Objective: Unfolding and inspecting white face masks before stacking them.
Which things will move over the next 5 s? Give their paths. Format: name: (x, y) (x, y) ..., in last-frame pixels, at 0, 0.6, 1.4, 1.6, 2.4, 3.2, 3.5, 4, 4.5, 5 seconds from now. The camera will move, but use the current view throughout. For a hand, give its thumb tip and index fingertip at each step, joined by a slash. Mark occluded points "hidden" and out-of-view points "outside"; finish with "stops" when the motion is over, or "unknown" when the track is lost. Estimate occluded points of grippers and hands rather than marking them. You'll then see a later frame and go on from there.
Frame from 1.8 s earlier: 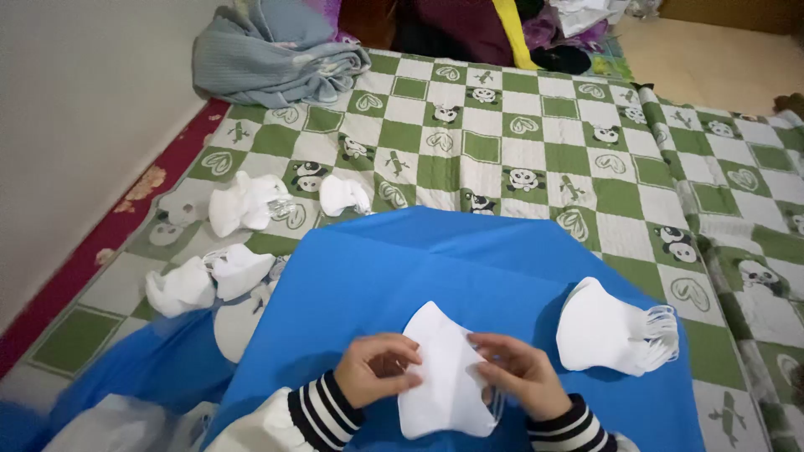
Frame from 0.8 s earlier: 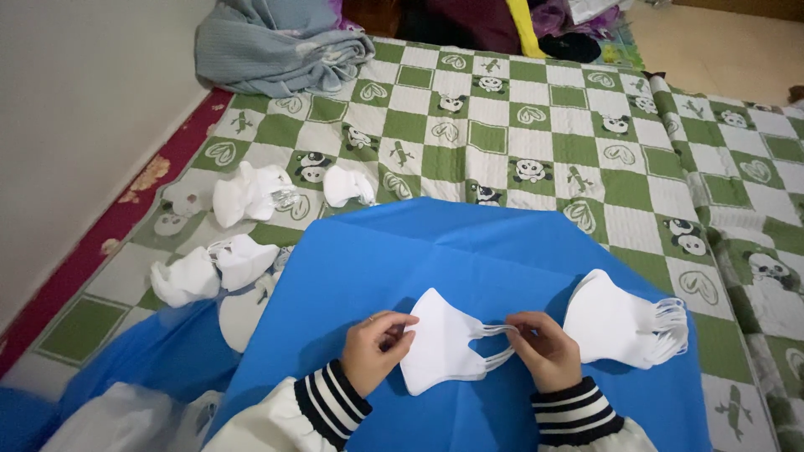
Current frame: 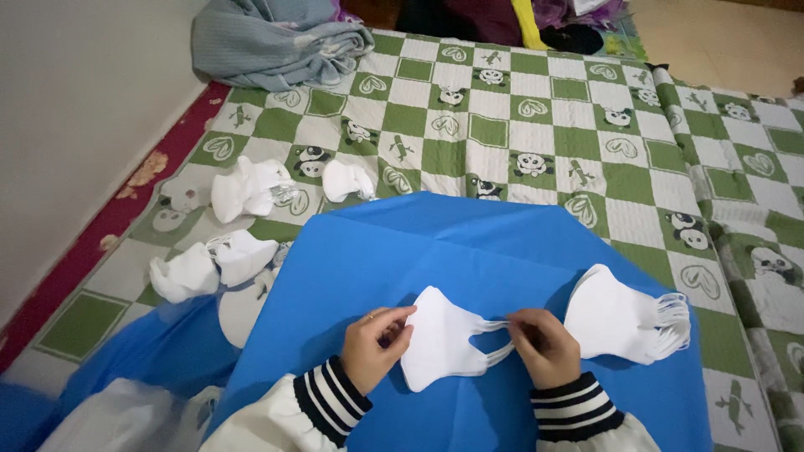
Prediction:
white face mask: (608, 316) (608, 316) (608, 316) (608, 316) (608, 316) (603, 312) (609, 314) (616, 317) (488, 362) (452, 355)
left hand: (409, 328)/(414, 308) (412, 330)/(415, 309) (442, 394)/(440, 311) (436, 385)/(436, 311) (437, 383)/(431, 314) (439, 369)/(429, 311) (438, 365)/(429, 313) (438, 366)/(427, 309) (433, 384)/(437, 336) (415, 352)/(408, 359)
right hand: (511, 326)/(509, 319) (507, 329)/(500, 316) (508, 332)/(501, 314) (511, 333)/(500, 315) (505, 331)/(499, 313) (613, 314)/(638, 295) (622, 314)/(641, 303) (654, 305)/(667, 300) (507, 369)/(503, 361) (498, 358)/(503, 323)

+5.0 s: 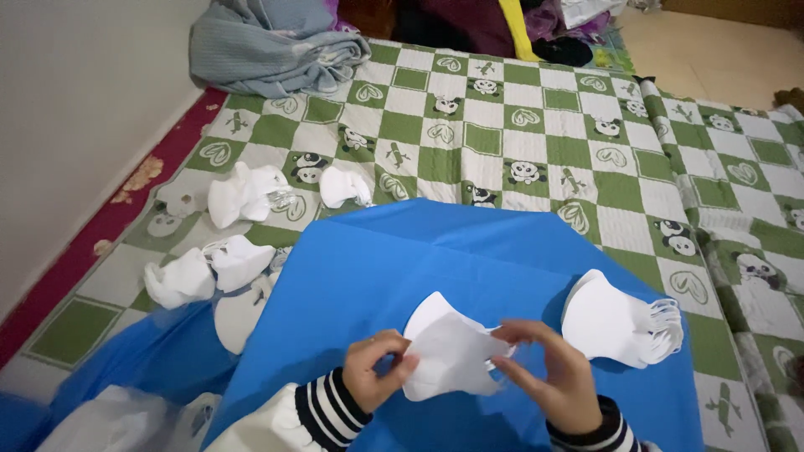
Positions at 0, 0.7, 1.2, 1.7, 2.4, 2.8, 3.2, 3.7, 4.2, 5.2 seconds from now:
white face mask: (452, 358) (441, 337) (441, 338) (442, 341) (442, 342) (442, 341) (441, 341) (443, 341) (440, 335) (440, 335)
left hand: (416, 355)/(409, 362) (412, 335)/(412, 312) (415, 338)/(413, 309) (416, 337)/(413, 310) (412, 337)/(411, 318) (414, 339)/(412, 321) stops
right hand: (497, 360)/(502, 326) (512, 333)/(516, 305) (510, 331)/(512, 308) (508, 332)/(510, 313) (508, 329)/(511, 315) (504, 331)/(507, 316) (505, 331)/(507, 316) (504, 330)/(508, 313) (598, 303)/(599, 291) (628, 311)/(642, 293)

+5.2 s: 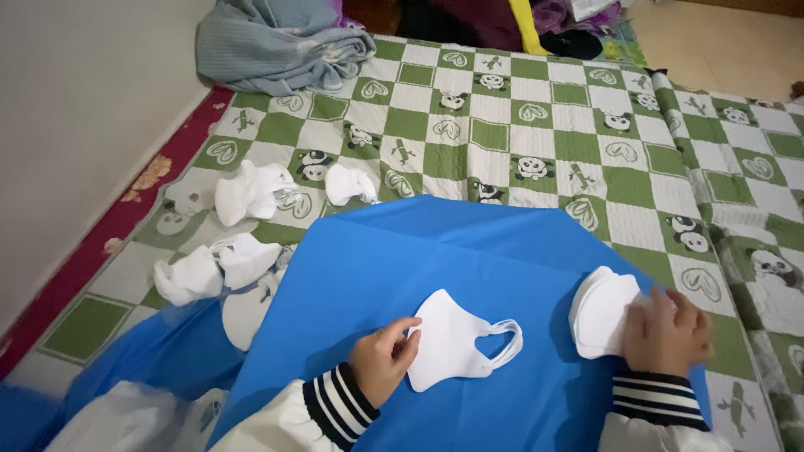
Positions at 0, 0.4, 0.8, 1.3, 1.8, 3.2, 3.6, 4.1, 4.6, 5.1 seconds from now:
white face mask: (607, 314) (610, 318) (619, 319) (514, 350) (464, 374) (447, 339) stops
left hand: (418, 335)/(421, 323) (417, 335)/(421, 324) (415, 333)/(420, 319) (422, 350)/(431, 338) (436, 362)/(431, 368) (415, 335)/(402, 354) (418, 336)/(402, 358) (422, 338)/(404, 355) (422, 341)/(400, 357) (419, 333)/(410, 325)
right hand: (637, 310)/(652, 292) (641, 303)/(651, 301) (664, 303)/(670, 300) (556, 332)/(559, 322) (495, 351)/(495, 331) (515, 331)/(518, 316) (515, 331)/(517, 314) (516, 330)/(518, 315) (511, 330)/(514, 314) (512, 329)/(511, 314)

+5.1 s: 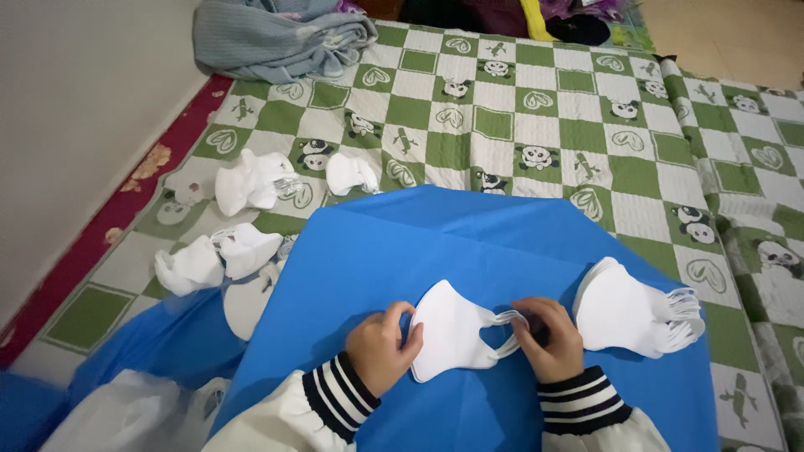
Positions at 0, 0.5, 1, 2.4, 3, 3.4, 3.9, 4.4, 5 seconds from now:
white face mask: (617, 308) (617, 308) (617, 308) (620, 308) (570, 321) (488, 366) (468, 377) (452, 364) (451, 340)
left hand: (421, 323)/(412, 315) (418, 324)/(412, 308) (418, 324)/(414, 309) (416, 322)/(411, 308) (413, 317)/(415, 310) (432, 364)/(439, 337) (443, 378)/(433, 368) (427, 355)/(419, 357) (423, 330)/(421, 323)
right hand: (515, 319)/(514, 304) (518, 319)/(518, 305) (639, 295)/(647, 281) (644, 296)/(674, 288) (588, 310)/(610, 295) (498, 355)/(505, 325) (471, 372)/(471, 350) (496, 354)/(492, 327) (522, 341)/(518, 316)

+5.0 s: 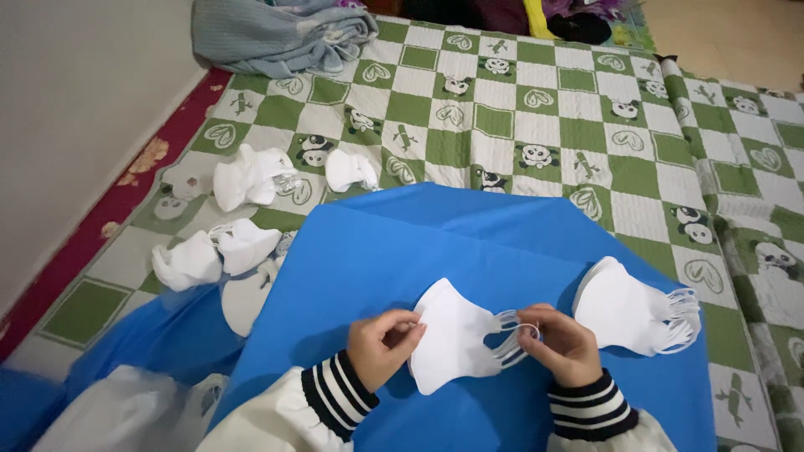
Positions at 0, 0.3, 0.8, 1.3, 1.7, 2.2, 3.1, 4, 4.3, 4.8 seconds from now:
left hand: (423, 327)/(420, 320) (423, 327)/(420, 317) (423, 330)/(418, 322) (421, 330)/(416, 322) (414, 327)/(412, 312) (453, 396)/(435, 299) (449, 374)/(429, 315) (449, 373)/(424, 309) stops
right hand: (522, 339)/(518, 314) (518, 329)/(514, 310) (513, 330)/(505, 309) (499, 333)/(505, 305) (516, 325)/(510, 308) (516, 325)/(506, 308) (509, 327)/(505, 304) (531, 315)/(538, 287) (595, 302)/(600, 282) (643, 312)/(656, 288)

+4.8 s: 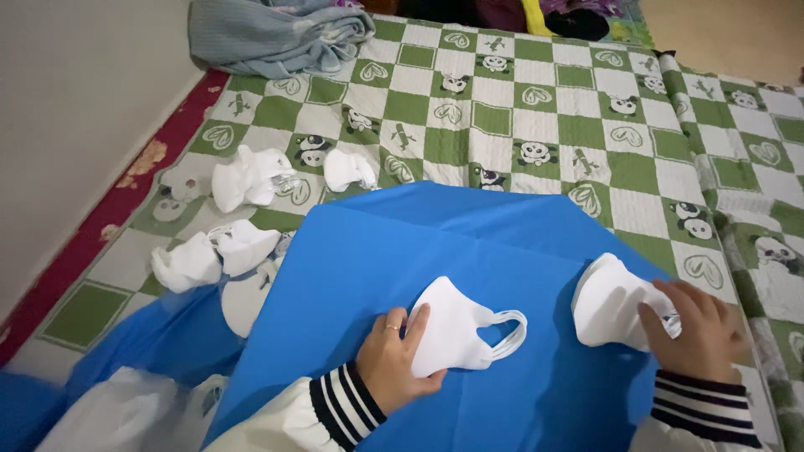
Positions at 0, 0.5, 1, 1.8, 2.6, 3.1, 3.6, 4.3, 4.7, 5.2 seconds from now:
white face mask: (608, 301) (607, 300) (607, 300) (607, 301) (617, 304) (532, 358) (468, 379) (449, 324) stops
left hand: (446, 372)/(423, 306) (446, 372)/(424, 304) (448, 367)/(421, 312) (445, 365)/(427, 309) (444, 365)/(427, 310) (431, 355)/(431, 327) (438, 373)/(428, 375) (420, 328)/(418, 333) (420, 326)/(417, 323) (421, 328)/(418, 307)
right hand: (643, 308)/(656, 284) (630, 309)/(642, 284) (629, 311)/(642, 286) (632, 301)/(644, 287) (650, 289)/(661, 290) (566, 338)/(580, 334) (494, 358)/(500, 350) (534, 325)/(530, 306) (523, 321)/(517, 310) (522, 319)/(517, 307)

